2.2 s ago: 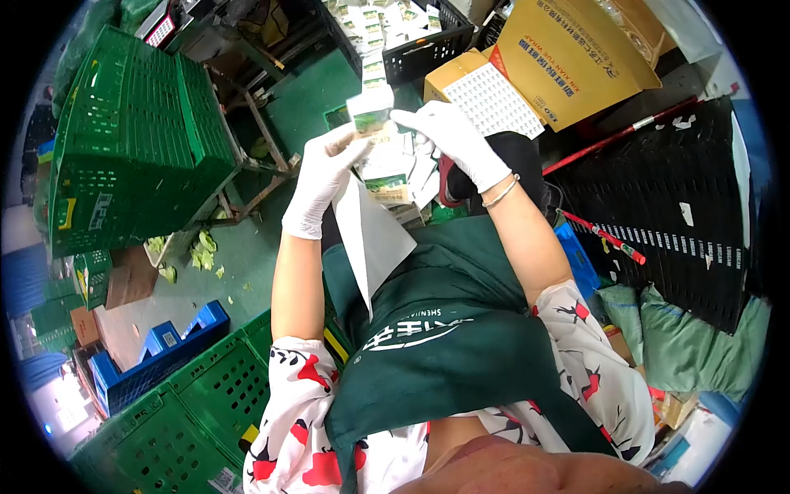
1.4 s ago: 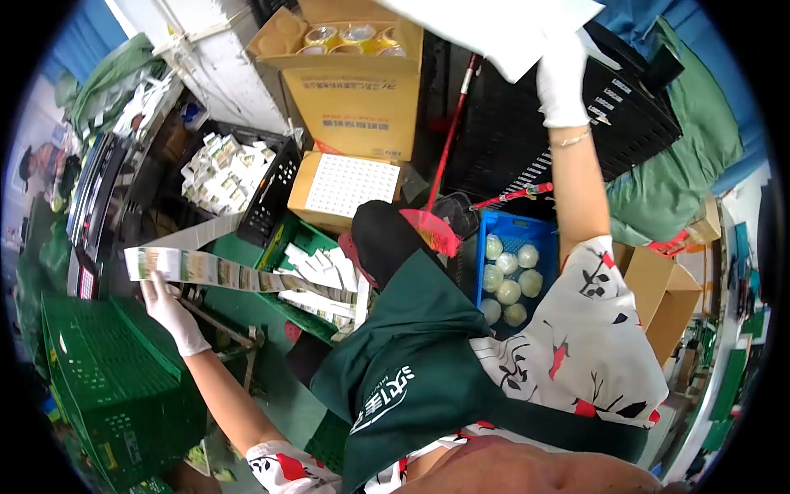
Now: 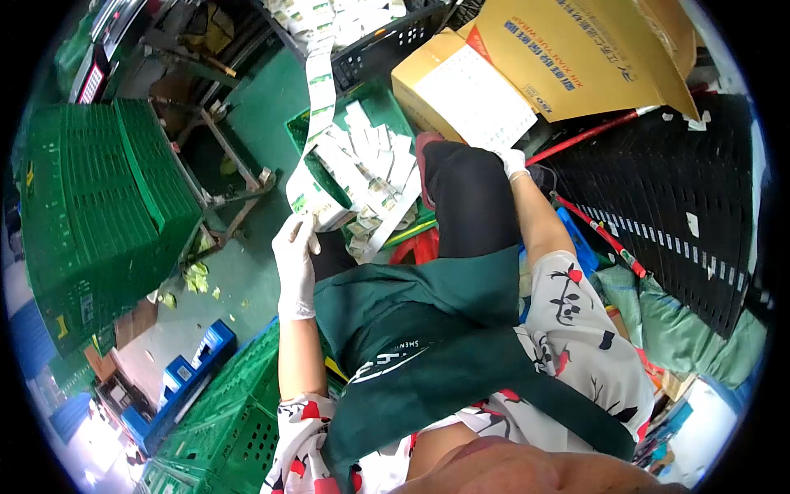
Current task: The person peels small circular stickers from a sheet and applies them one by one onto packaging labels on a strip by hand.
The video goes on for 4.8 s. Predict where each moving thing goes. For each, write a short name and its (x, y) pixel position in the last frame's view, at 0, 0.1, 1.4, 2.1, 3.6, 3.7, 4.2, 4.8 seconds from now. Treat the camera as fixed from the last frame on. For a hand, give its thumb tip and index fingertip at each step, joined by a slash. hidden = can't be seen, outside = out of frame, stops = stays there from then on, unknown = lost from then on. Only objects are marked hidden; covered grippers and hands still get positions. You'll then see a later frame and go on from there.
long strip of green and white packaging labels: (309, 173) (303, 180) (368, 184) (330, 265) (330, 265) (330, 265) (330, 265) (369, 260)
sheet of small round green stickers: (479, 99) (476, 103) (498, 129) (370, 236) (372, 326) (373, 329) (364, 341) (390, 337)
left hand: (311, 216)/(318, 225) (307, 214)/(313, 223) (357, 214)/(380, 204) (314, 250)/(322, 239) (360, 314)/(359, 312) (364, 313)/(362, 308) (355, 308)/(352, 302) (362, 346)/(361, 337)
right hand: (492, 146)/(497, 148) (496, 144)/(500, 146) (526, 186)/(514, 178) (448, 222)/(437, 200) (411, 291)/(400, 273) (412, 301)/(370, 298) (429, 325)/(390, 318) (386, 261)/(362, 266)

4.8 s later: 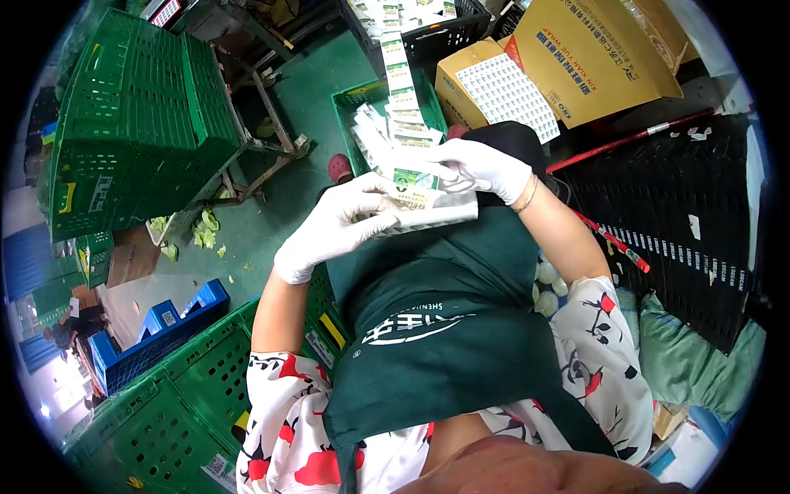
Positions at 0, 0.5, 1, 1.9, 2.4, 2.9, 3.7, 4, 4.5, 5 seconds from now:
long strip of green and white packaging labels: (412, 154) (432, 133) (395, 131) (388, 129) (392, 127) (393, 124) (397, 130) (385, 116) (346, 95) (320, 92)
sheet of small round green stickers: (422, 215) (419, 210) (403, 257) (391, 263) (390, 239) (401, 230) (400, 229) (401, 225) (394, 190) (396, 191)
left hand: (393, 220)/(393, 215) (349, 195)/(370, 190) (396, 159)/(408, 153) (382, 140)/(390, 128) (393, 152)/(399, 140) (401, 156)/(403, 137) (399, 149)/(404, 139) (388, 146)/(385, 138) (338, 122)/(337, 106) (314, 118)/(303, 100)
right hand: (429, 151)/(405, 159) (441, 139)/(421, 147) (422, 174)/(413, 182) (427, 151)/(429, 152) (409, 135)/(416, 133) (411, 126)/(416, 109) (413, 130)/(410, 101) (428, 116)/(439, 88) (414, 160)/(409, 152) (432, 162)/(428, 160)

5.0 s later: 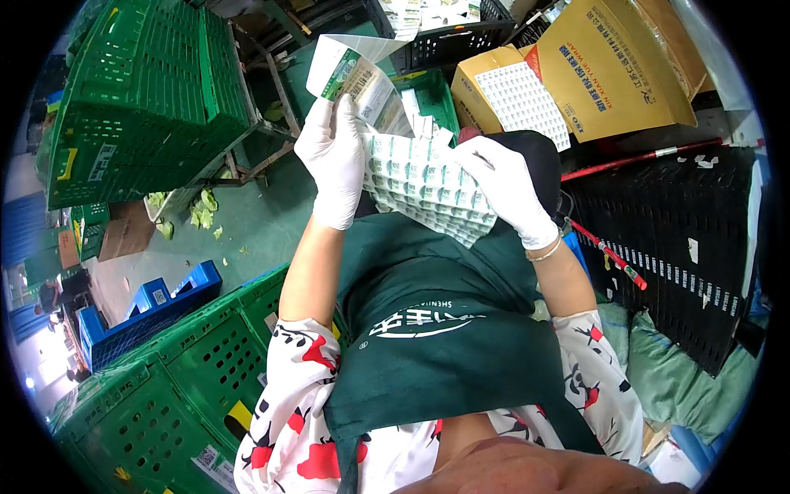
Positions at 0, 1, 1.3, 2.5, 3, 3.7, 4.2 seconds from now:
long strip of green and white packaging labels: (352, 77) (376, 69) (373, 68) (423, 105) (408, 109) (414, 109) (423, 108)
sheet of small round green stickers: (422, 185) (414, 193) (415, 199) (413, 240) (402, 239) stops
left hand: (345, 101)/(336, 82) (372, 91)/(363, 76) (371, 89)/(366, 77) (429, 126)/(431, 112) (402, 107)/(409, 97) (404, 105)/(411, 97) (418, 127)/(426, 111)
right hand: (461, 160)/(456, 158) (432, 164)/(405, 137) (430, 180)/(402, 158) (462, 112)/(454, 108) (441, 136)/(439, 138) (438, 150)/(437, 148) (439, 109)/(453, 93)

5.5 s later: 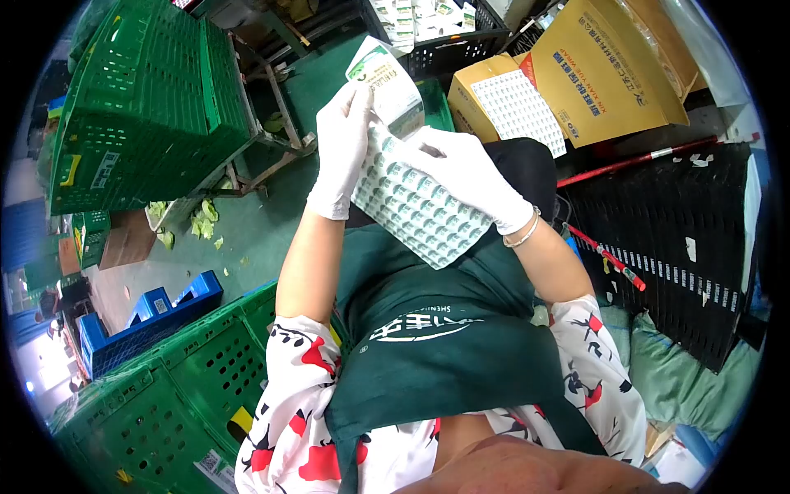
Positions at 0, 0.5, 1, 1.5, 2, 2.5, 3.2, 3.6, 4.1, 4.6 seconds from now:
long strip of green and white packaging labels: (385, 82) (389, 76) (396, 72) (436, 119) (428, 113) (412, 117) (369, 84) (414, 98) (346, 78) (313, 69)
sheet of small round green stickers: (416, 204) (430, 214) (441, 206) (409, 226) (398, 228) (391, 221) (399, 195) (405, 226) (393, 169) (409, 154)
left hand: (369, 90)/(382, 94) (378, 89)/(378, 75) (389, 89)/(394, 80) (413, 109)/(425, 114) (426, 128)/(429, 110) (398, 111)/(405, 101) (367, 92)/(372, 85) (414, 118)/(416, 100) (335, 88)/(344, 85) (313, 84)/(315, 70)
right hand: (405, 160)/(408, 152) (409, 159)/(414, 143) (422, 142)/(416, 121) (444, 108)/(448, 97) (451, 105)/(464, 71) (440, 136)/(440, 97) (463, 113)/(468, 102) (430, 94)/(437, 85) (431, 188)/(434, 159) (473, 159)/(469, 161)

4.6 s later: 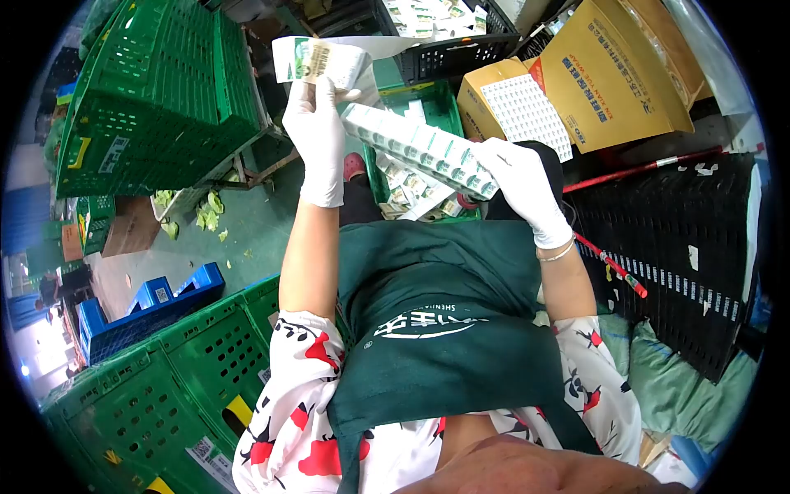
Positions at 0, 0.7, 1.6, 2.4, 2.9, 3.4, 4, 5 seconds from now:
long strip of green and white packaging labels: (327, 62) (343, 70) (343, 62) (419, 103) (424, 120) (432, 115) (435, 102) (434, 112)
sheet of small round green stickers: (417, 148) (425, 171) (428, 167) (407, 226) (399, 240) (403, 244) stops
left hand: (327, 76)/(328, 63) (337, 86)/(334, 74) (335, 81)/(333, 70) (404, 107)/(409, 86) (416, 113)/(424, 109) (432, 135)/(438, 122) (440, 130)/(443, 116) (436, 136)/(440, 119)
right hand: (480, 156)/(476, 158) (477, 157)/(478, 127) (486, 139)/(476, 104) (511, 111)/(495, 122) (453, 157)/(451, 165) (449, 116)/(461, 115) (449, 111)/(464, 97) (449, 120)/(453, 114)

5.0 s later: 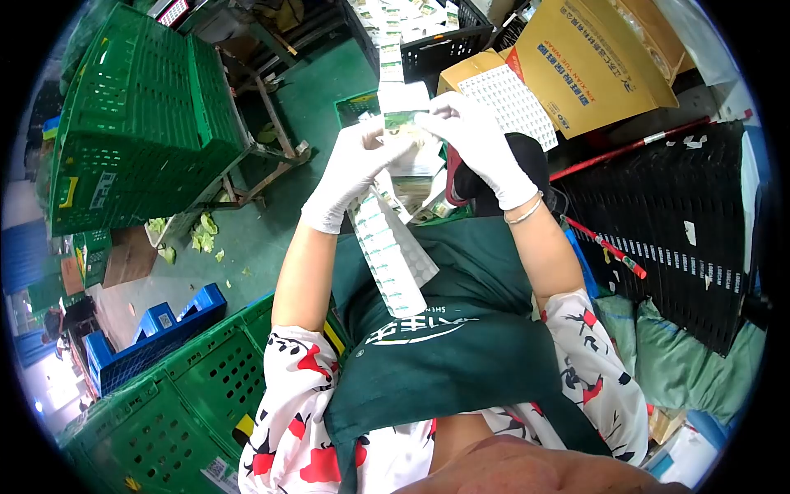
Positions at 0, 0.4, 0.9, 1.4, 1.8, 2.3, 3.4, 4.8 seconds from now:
long strip of green and white packaging labels: (405, 119) (411, 116) (405, 118) (414, 118) (392, 112) (417, 120) (422, 114) (365, 101)
sheet of small round green stickers: (390, 249) (390, 247) (389, 246) (391, 248) (392, 235) (393, 249) (405, 246) (398, 218)
left hand: (409, 143)/(412, 124) (406, 135)/(410, 119) (401, 136)/(407, 118) (409, 145)/(412, 128) (389, 121)/(393, 106) (413, 136)/(415, 116) (431, 134)/(430, 128) (354, 94)/(358, 95)
right hand: (420, 125)/(424, 118) (437, 114)/(436, 86) (447, 109)/(452, 82) (428, 116)/(439, 84) (454, 119)/(455, 95) (449, 105)/(434, 72) (422, 155)/(448, 93) (419, 180)/(424, 135)

